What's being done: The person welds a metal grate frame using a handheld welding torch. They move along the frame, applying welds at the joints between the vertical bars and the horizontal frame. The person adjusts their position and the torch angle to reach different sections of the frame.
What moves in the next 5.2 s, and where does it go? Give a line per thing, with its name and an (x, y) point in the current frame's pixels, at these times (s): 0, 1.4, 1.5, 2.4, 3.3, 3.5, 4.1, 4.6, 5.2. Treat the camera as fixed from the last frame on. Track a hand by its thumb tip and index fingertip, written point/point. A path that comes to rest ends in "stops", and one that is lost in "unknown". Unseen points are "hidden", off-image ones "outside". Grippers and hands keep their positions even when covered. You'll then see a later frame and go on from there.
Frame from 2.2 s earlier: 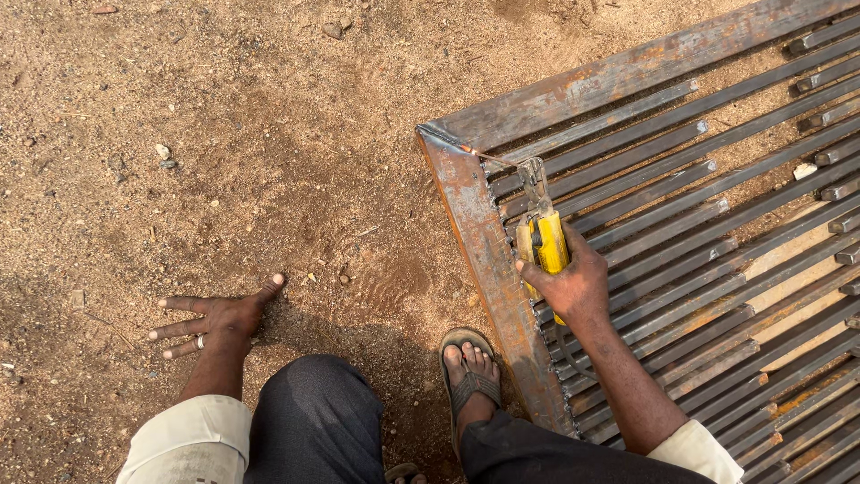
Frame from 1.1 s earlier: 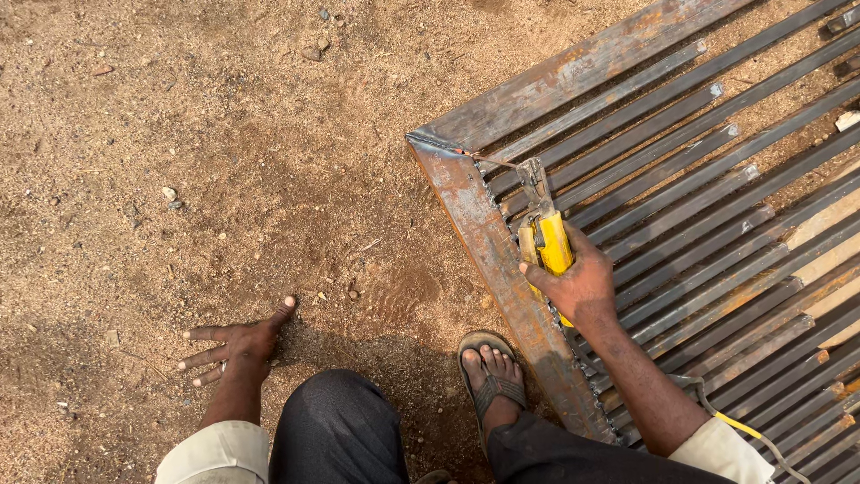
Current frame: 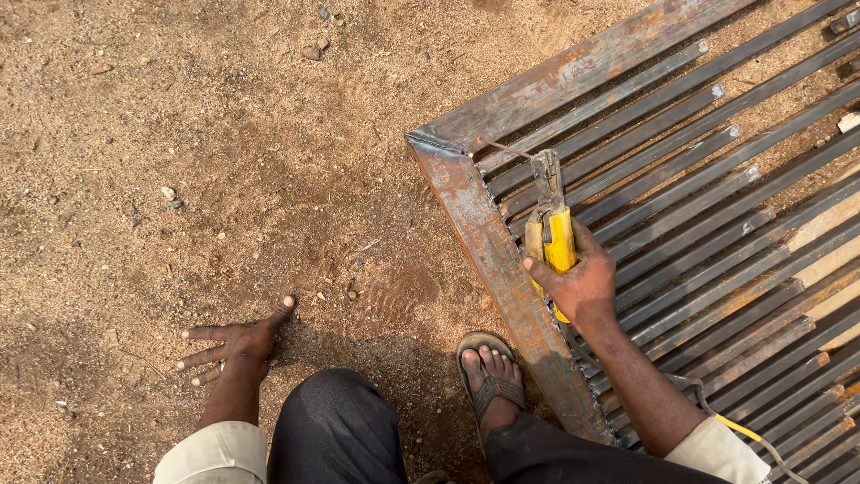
yellow welding electrode holder: (554, 227) (540, 224) stops
right hand: (526, 262)/(559, 219) (516, 264)/(552, 216) (516, 264)/(551, 219) (516, 268)/(545, 220) (517, 267)/(545, 220) (517, 265)/(549, 220) (512, 264)/(538, 219) stops

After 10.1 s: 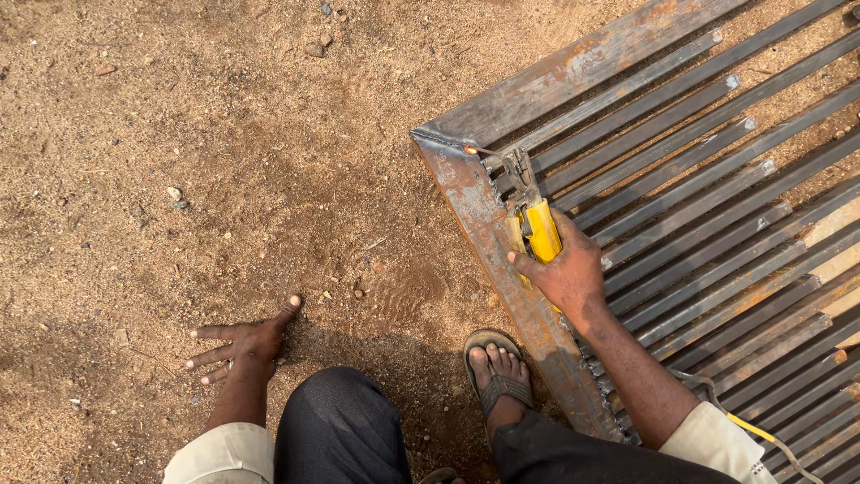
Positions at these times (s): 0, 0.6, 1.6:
yellow welding electrode holder: (535, 219) (538, 221) (546, 243)
right hand: (512, 258)/(543, 213) (514, 257)/(546, 212) (521, 276)/(552, 231)

